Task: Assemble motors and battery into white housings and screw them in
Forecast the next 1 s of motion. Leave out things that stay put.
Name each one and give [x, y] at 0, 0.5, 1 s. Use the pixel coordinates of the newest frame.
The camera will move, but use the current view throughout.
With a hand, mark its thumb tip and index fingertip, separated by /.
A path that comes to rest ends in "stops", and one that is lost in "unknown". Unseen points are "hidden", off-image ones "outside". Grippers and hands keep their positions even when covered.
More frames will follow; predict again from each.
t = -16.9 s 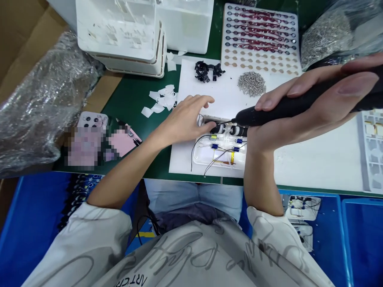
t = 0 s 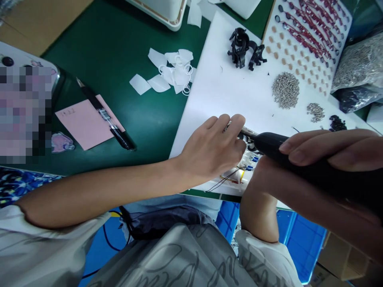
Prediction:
left hand: [234, 138]/[227, 148] [231, 136]/[225, 146] [237, 133]/[239, 119]

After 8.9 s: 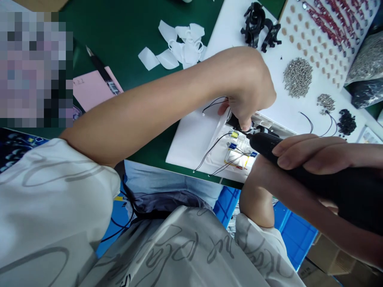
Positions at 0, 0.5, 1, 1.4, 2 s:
white housing with motors and battery: [239, 147] [242, 146] [254, 146] stops
left hand: [246, 132]/[232, 125] [252, 130]/[236, 123] [263, 124]/[238, 121] [283, 107]/[264, 103] [273, 39]/[257, 48]

